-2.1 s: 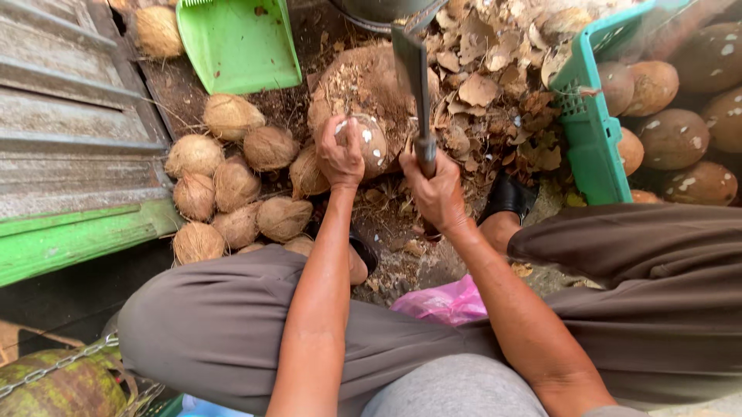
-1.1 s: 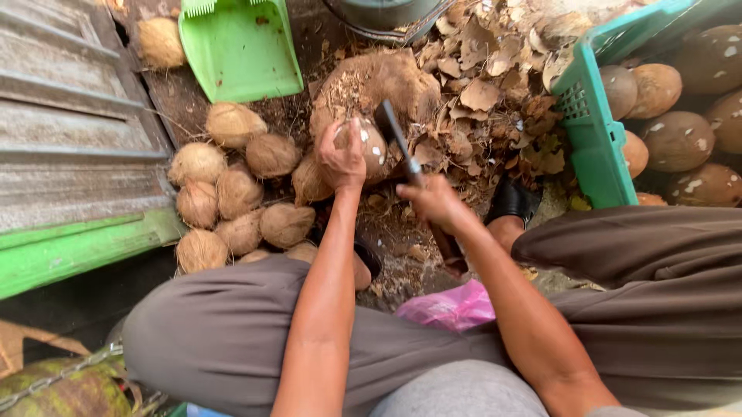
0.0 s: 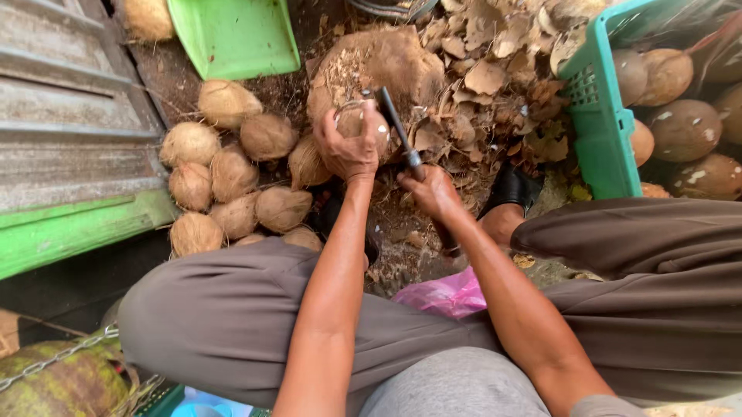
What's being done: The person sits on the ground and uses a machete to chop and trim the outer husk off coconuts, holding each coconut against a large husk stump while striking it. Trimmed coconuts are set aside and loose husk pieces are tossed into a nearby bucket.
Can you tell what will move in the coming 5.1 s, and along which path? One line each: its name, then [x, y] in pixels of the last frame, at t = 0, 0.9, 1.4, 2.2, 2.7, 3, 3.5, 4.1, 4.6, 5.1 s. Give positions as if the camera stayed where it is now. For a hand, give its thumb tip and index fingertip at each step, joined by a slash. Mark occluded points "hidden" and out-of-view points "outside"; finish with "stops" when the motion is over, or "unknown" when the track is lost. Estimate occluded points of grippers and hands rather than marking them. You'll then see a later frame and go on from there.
machete: [409, 151] [407, 134] [418, 129] [407, 151] [430, 119] [409, 137] [410, 148] [399, 147] [405, 142] [415, 143]
left hand: [368, 109]/[332, 107] [347, 99]/[340, 121] [350, 101]/[340, 119] [348, 99]/[334, 106] [367, 116]/[339, 103] [342, 95]/[341, 112] [348, 98]/[346, 109] [355, 102]/[346, 104] [359, 105]/[350, 101] [360, 109]/[354, 103]
right hand: [403, 175]/[416, 189] [400, 157]/[413, 172] [408, 157]/[422, 175] [401, 174]/[409, 186] [413, 150]/[426, 161] [403, 164]/[414, 176] [408, 168]/[414, 183] [403, 166]/[415, 182] [403, 174]/[418, 183] [403, 177]/[419, 186]

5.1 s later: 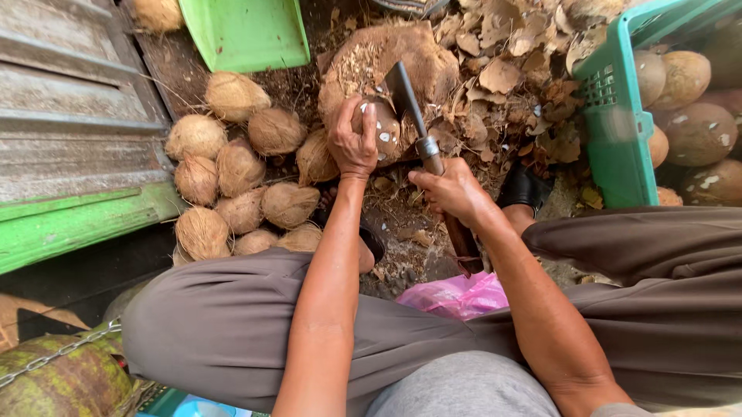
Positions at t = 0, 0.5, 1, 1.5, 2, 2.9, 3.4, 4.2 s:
machete: [424, 141] [419, 142] [420, 150] [435, 127] [416, 138] [432, 140] [409, 155] [429, 147]
left hand: [368, 106]/[362, 99] [372, 108]/[368, 100] [374, 109]/[370, 101] [399, 117]/[351, 87] [350, 97]/[356, 110] [377, 107]/[344, 101] [363, 101]/[355, 107] [377, 96]/[367, 96]
right hand: [411, 176]/[427, 185] [411, 169]/[435, 183] [416, 178]/[430, 192] [420, 156]/[435, 173] [415, 163]/[417, 169] [424, 168]/[443, 180] [425, 163]/[424, 179] [423, 173]/[439, 182]

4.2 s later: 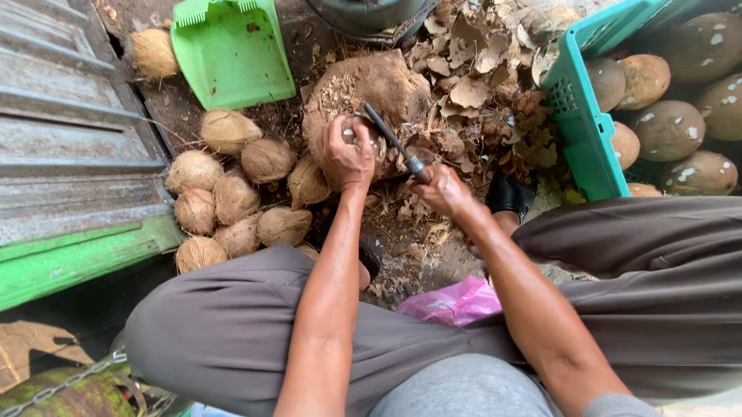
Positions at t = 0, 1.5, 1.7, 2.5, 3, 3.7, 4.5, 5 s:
machete: [412, 162] [411, 142] [408, 147] [387, 153] [391, 113] [416, 100] [477, 108] [419, 112]
smooth coconut with white spots: [357, 145] [343, 146] [360, 114] [649, 167] stops
hairy brown coconut: [267, 160] [267, 160] [267, 160] [267, 160] [267, 160] [267, 160] [270, 153] [295, 129]
left hand: [358, 118]/[349, 119] [342, 132]/[325, 121] [362, 106]/[343, 89] [596, 161]/[588, 129] [188, 135]/[177, 122] [278, 199]/[251, 176] [286, 184]/[267, 145] [314, 152]/[282, 114]
right hand: [409, 187]/[424, 195] [398, 168]/[411, 177] [393, 172]/[407, 179] [375, 180]/[392, 188] [374, 145]/[385, 156] [396, 140]/[406, 143] [446, 142]/[458, 145] [410, 147]/[421, 148]

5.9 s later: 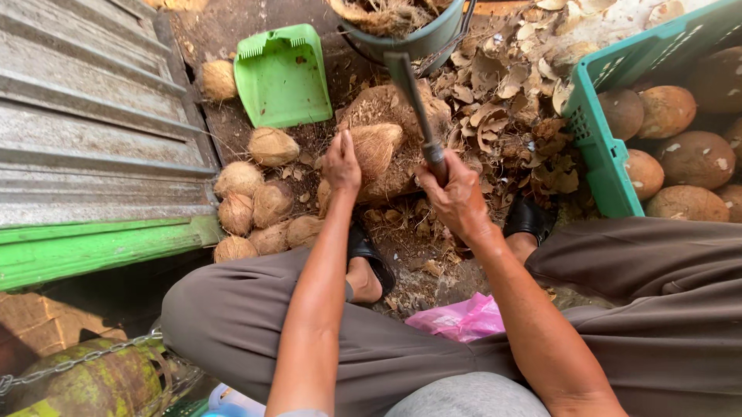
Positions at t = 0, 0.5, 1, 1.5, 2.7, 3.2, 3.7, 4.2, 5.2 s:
machete: [428, 139] [459, 122] [457, 127] [465, 107] [467, 109] [483, 117] [432, 179] [472, 130] [470, 144]
hairy brown coconut: [369, 151] [374, 150] [376, 150] [381, 153] [384, 156] [388, 159] stops
left hand: [345, 125]/[342, 142] [357, 132]/[358, 128] [366, 135]/[365, 127] [360, 133]/[369, 144] [365, 130]/[372, 143] [370, 138]/[373, 143] [376, 132]/[370, 147] [372, 138]/[374, 144] [379, 145]/[374, 144]
right hand: [422, 170]/[433, 175] [430, 163]/[439, 182] [432, 159]/[442, 182] [436, 157]/[444, 179] [444, 159]/[448, 162] [440, 164]/[442, 183] [427, 199]/[443, 214] [440, 173]/[448, 194] [435, 170]/[449, 182]

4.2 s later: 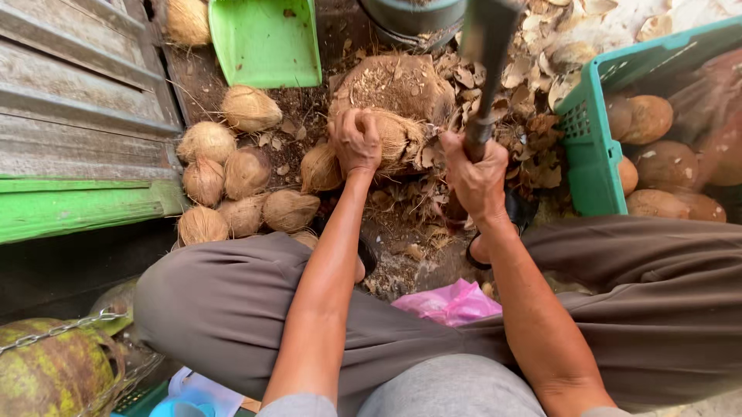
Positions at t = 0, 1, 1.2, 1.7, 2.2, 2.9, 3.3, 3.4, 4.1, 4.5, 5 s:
machete: [481, 114] [474, 128] [430, 152] [428, 156] [431, 153] [451, 131] [473, 133] stops
hairy brown coconut: [385, 139] [386, 140] [383, 144] [376, 137] [376, 132] [365, 136] [364, 138] [363, 136] [356, 114] [363, 112] [370, 137]
tuft of coconut husk: hidden hidden hidden hidden [409, 134] [409, 134] [409, 134] [402, 144] [402, 230] hidden hidden
left hand: [365, 110]/[364, 117] [372, 118]/[366, 118] [371, 119]/[366, 121] [384, 108]/[362, 113] [377, 106]/[358, 112] [352, 116]/[346, 114] [354, 117]/[346, 114] [353, 112]/[340, 108] [370, 104]/[335, 92] [388, 108]/[349, 93] [374, 112]/[352, 117]
right hand: [440, 155]/[444, 178] [433, 152]/[444, 165] [419, 179]/[430, 190] [414, 182]/[424, 188] [416, 171]/[425, 186] [433, 154]/[442, 169] [421, 155]/[438, 95] [419, 158]/[402, 104] [401, 216]/[409, 214] outside [468, 162]/[477, 133]

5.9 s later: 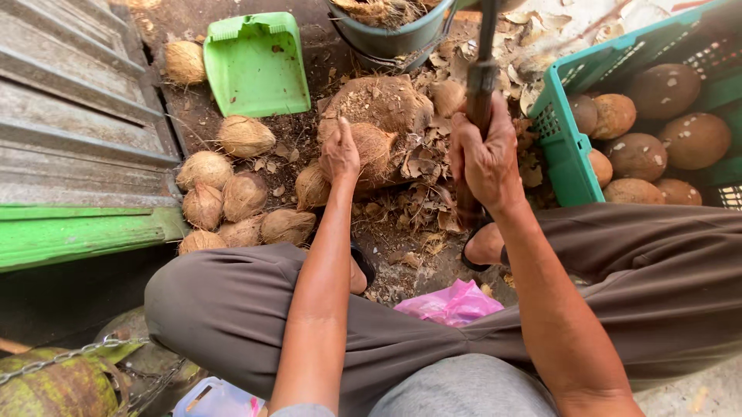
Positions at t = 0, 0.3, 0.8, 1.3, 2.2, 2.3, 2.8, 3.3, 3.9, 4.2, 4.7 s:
machete: [482, 72] [411, 163] [407, 170] [404, 164] [402, 172] [405, 170] [415, 144] [403, 172] [404, 176] [408, 158] [405, 179]
left hand: [338, 116]/[343, 131] [340, 121]/[350, 145] [339, 131]/[347, 147] [341, 133]/[344, 146] [344, 132]/[343, 142] [344, 132]/[344, 142] [343, 130]/[344, 138] [344, 132]/[345, 140] [347, 133]/[346, 144] [355, 135]/[340, 139] [347, 133]/[339, 142]
right hand: [458, 119]/[457, 113] [417, 190]/[421, 190] [410, 184]/[414, 191] [400, 192]/[410, 204] [403, 192]/[414, 205] [406, 194]/[416, 205] [409, 179]/[419, 193] [396, 198]/[410, 211] [394, 197]/[408, 210] [398, 183]/[407, 198] [404, 201]/[407, 210]

